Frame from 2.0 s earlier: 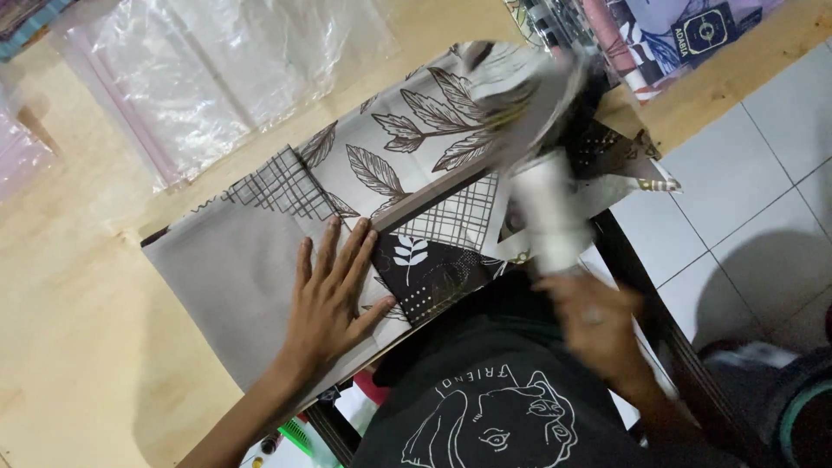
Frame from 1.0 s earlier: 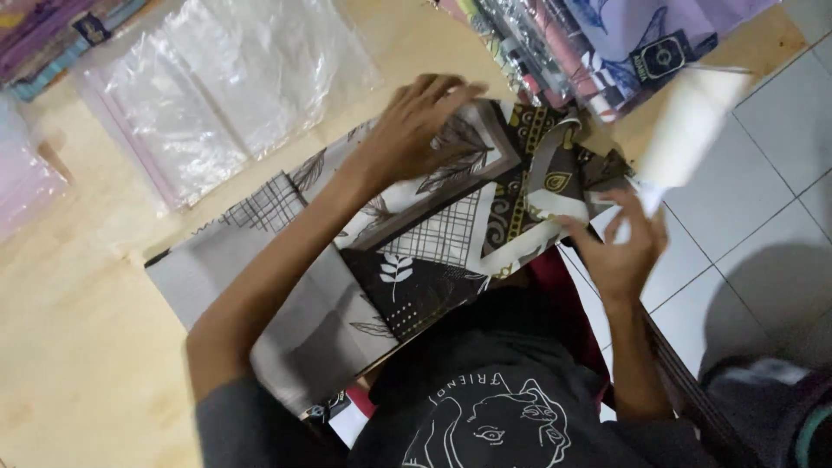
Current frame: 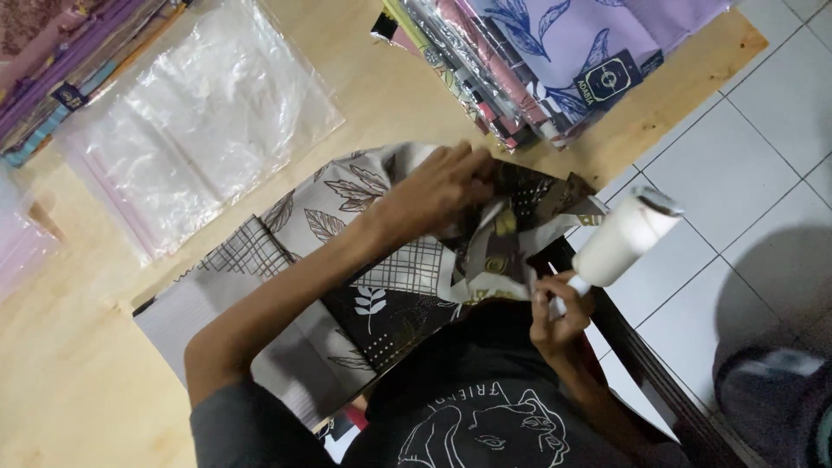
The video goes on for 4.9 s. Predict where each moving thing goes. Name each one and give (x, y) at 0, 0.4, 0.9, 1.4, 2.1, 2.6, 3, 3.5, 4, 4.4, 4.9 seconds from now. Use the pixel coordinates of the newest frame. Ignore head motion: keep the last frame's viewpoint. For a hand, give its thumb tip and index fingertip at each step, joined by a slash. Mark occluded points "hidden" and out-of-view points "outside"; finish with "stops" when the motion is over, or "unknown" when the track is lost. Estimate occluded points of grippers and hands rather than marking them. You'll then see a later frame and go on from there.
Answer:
white lint roller: (624, 241) (604, 138) (571, 90) (530, 64) (590, 37) (553, 26) (614, 48) (597, 153) (669, 133) (671, 128) (591, 69)
left hand: (472, 198)/(477, 203) (438, 249)/(473, 215) (437, 186)/(449, 168) (470, 191)/(487, 169) (510, 78)/(498, 26) (544, 219)/(531, 161) (477, 199)/(501, 174) (471, 242)/(458, 233) (483, 123)/(507, 101) (478, 113)/(463, 124) (478, 73)/(489, 65)
right hand: (536, 289)/(534, 284) (518, 231)/(535, 196) (528, 206)/(526, 164) (511, 158)/(500, 156) (504, 147)/(552, 106) (528, 112)/(549, 140) (570, 152)/(573, 130) (594, 227)/(586, 216) (617, 217)/(600, 212) (605, 223)/(597, 213) (503, 209)/(528, 157)

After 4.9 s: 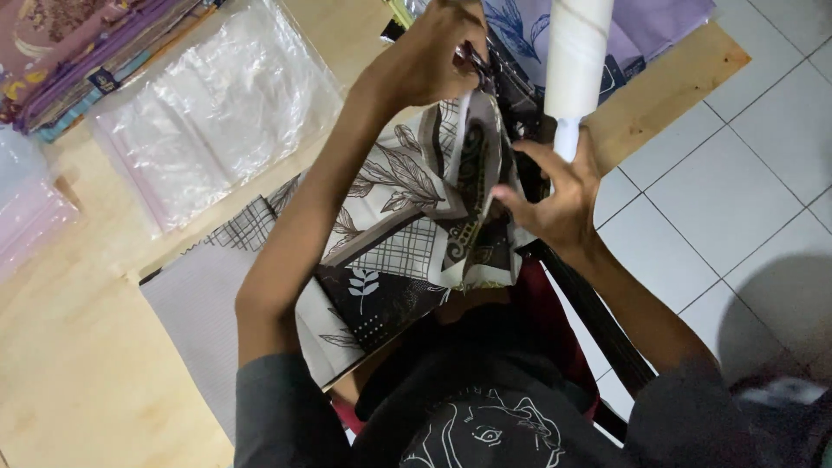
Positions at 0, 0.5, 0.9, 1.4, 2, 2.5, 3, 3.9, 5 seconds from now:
white lint roller: (576, 62) (561, 74) (563, 90) (538, 117) (558, 122) (548, 125) (573, 137) (416, 85) (202, 292)
left hand: (477, 69)/(486, 62) (485, 50)/(491, 35) (504, 23)/(506, 12) unknown
right hand: (493, 191)/(519, 146) (485, 185)/(510, 161) (468, 207)/(522, 197) (472, 223)/(507, 205) (497, 219)/(523, 217) (505, 218)/(522, 222) (502, 215)/(523, 223) (410, 157)/(386, 166) (252, 270)/(238, 258)

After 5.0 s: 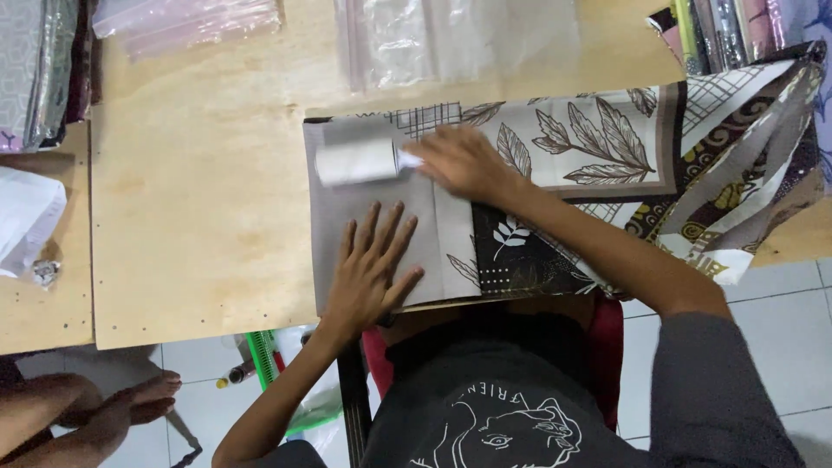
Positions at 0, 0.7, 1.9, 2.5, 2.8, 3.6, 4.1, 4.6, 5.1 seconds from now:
white lint roller: (361, 160) (323, 99) (448, 186) (473, 128) (450, 200) (312, 128) (247, 166) (136, 143) (474, 234)
grey and brown leaf-patterned scarf: (546, 195) (546, 195) (546, 195) (546, 195) (546, 195) (535, 200) (530, 198) (474, 208) (471, 199)
left hand: (424, 270)/(418, 217) (426, 273)/(418, 219) (490, 328)/(504, 275) (423, 163)/(430, 156) (458, 176)/(477, 138) (346, 259)/(313, 266) (319, 260)/(308, 277) (237, 260)/(218, 270) (261, 260)/(234, 240)
right hand: (417, 166)/(406, 148) (377, 114)/(366, 98) (499, 185)/(491, 169) (526, 152)/(525, 133) (508, 204)/(504, 184) (370, 119)/(352, 109) (326, 121)/(304, 134) (237, 107)/(206, 111) (524, 191)/(499, 190)

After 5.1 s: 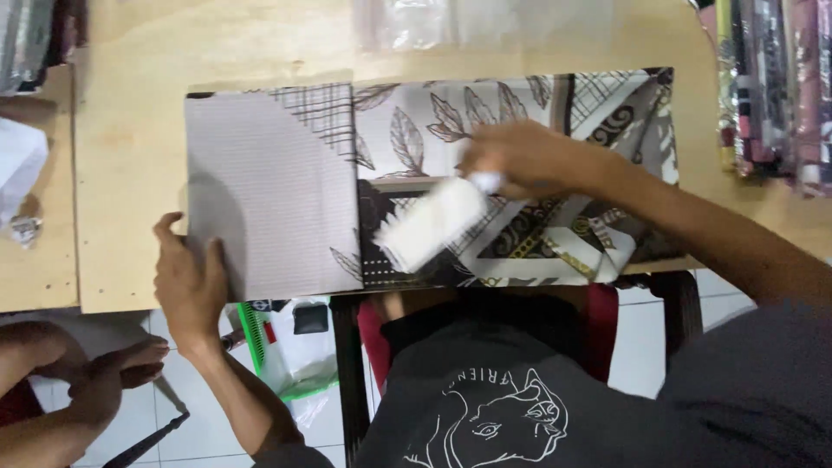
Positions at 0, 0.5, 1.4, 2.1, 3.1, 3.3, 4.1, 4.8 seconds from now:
white lint roller: (437, 221) (637, 206) (137, 167) hidden (363, 96) (314, 171) (286, 91) (413, 115)
grey and brown leaf-patterned scarf: (435, 185) (421, 189) (449, 191) (478, 199) (486, 177) stops
left hand: (211, 241)/(182, 219) (214, 249)/(178, 231) (190, 276)/(184, 275) (339, 287)/(362, 280) (405, 273)/(413, 225) (376, 278)/(393, 232) (377, 279)/(391, 232) (471, 252)/(494, 255)
right hand: (490, 178)/(465, 176) (710, 212)/(689, 192) (212, 112)/(185, 128) unknown

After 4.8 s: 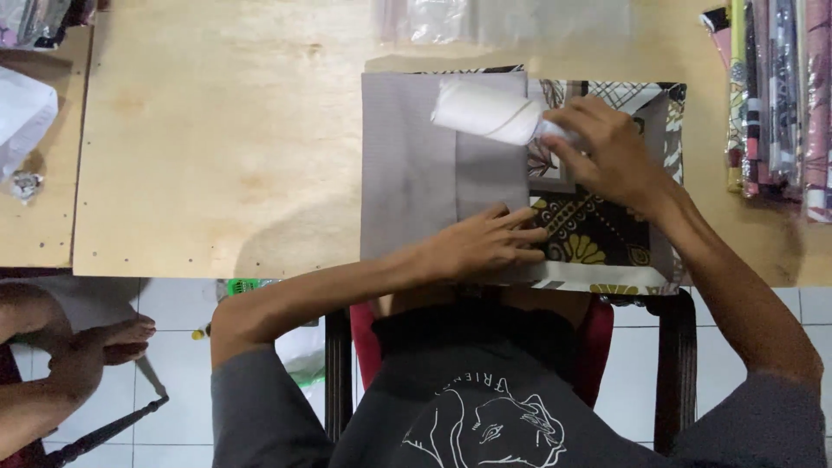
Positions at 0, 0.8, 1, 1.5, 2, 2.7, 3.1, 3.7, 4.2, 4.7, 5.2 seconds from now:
white lint roller: (491, 113) (513, 66) (537, 32) (524, 205) (527, 179) (580, 184) (527, 84) (505, 122) (550, 56) (518, 242) (552, 148)
left hand: (522, 248)/(546, 251) (532, 293)/(570, 257) (543, 258)/(583, 219) (535, 129)/(562, 93) (536, 134)/(565, 97) (548, 260)/(583, 210) (550, 291)/(594, 256) (552, 291)/(594, 257) (554, 216)/(585, 185) (534, 124)/(565, 94) (565, 275)/(612, 237)
right hand: (546, 142)/(546, 123) (557, 80)/(559, 61) (579, 63)/(583, 47) (575, 220)/(577, 204) (582, 201)/(587, 185) (637, 216)/(630, 198) (569, 100)/(578, 93) (552, 129)/(555, 118) (592, 96)/(590, 71) (573, 250)/(571, 238) (608, 171)/(605, 145)

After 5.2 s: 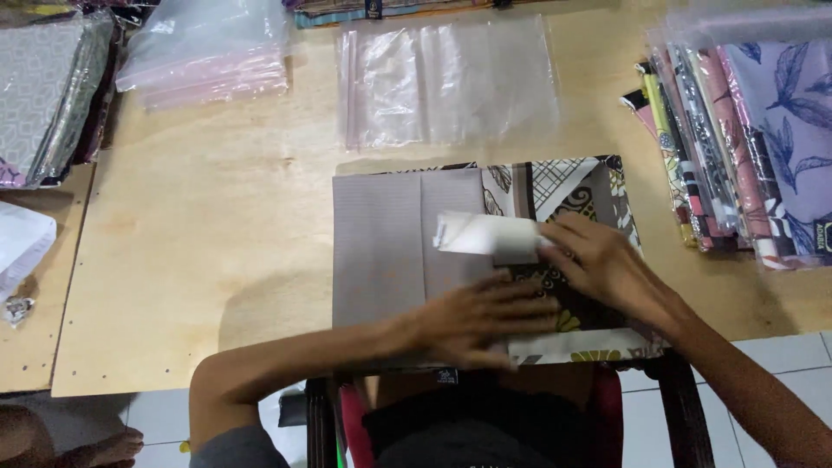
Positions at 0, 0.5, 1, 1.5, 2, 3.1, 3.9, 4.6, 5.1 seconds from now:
white lint roller: (491, 237) (466, 130) (418, 194) (363, 236) (326, 176) (364, 410) (452, 174) (328, 202) (330, 189)
left hand: (516, 363)/(555, 320) (507, 363)/(547, 325) (508, 362)/(545, 326) (432, 338)/(450, 307) (403, 358)/(420, 312) (349, 216)/(365, 192) (494, 402)/(518, 348) (414, 366)/(418, 313) (414, 372)/(418, 320)
right hand: (545, 253)/(538, 230) (503, 151)/(505, 132) (459, 203)/(459, 189) (415, 244)/(406, 226) (367, 185)/(371, 177) (420, 388)/(414, 369) (492, 187)/(493, 171) (375, 213)/(370, 202) (376, 205)/(368, 188)

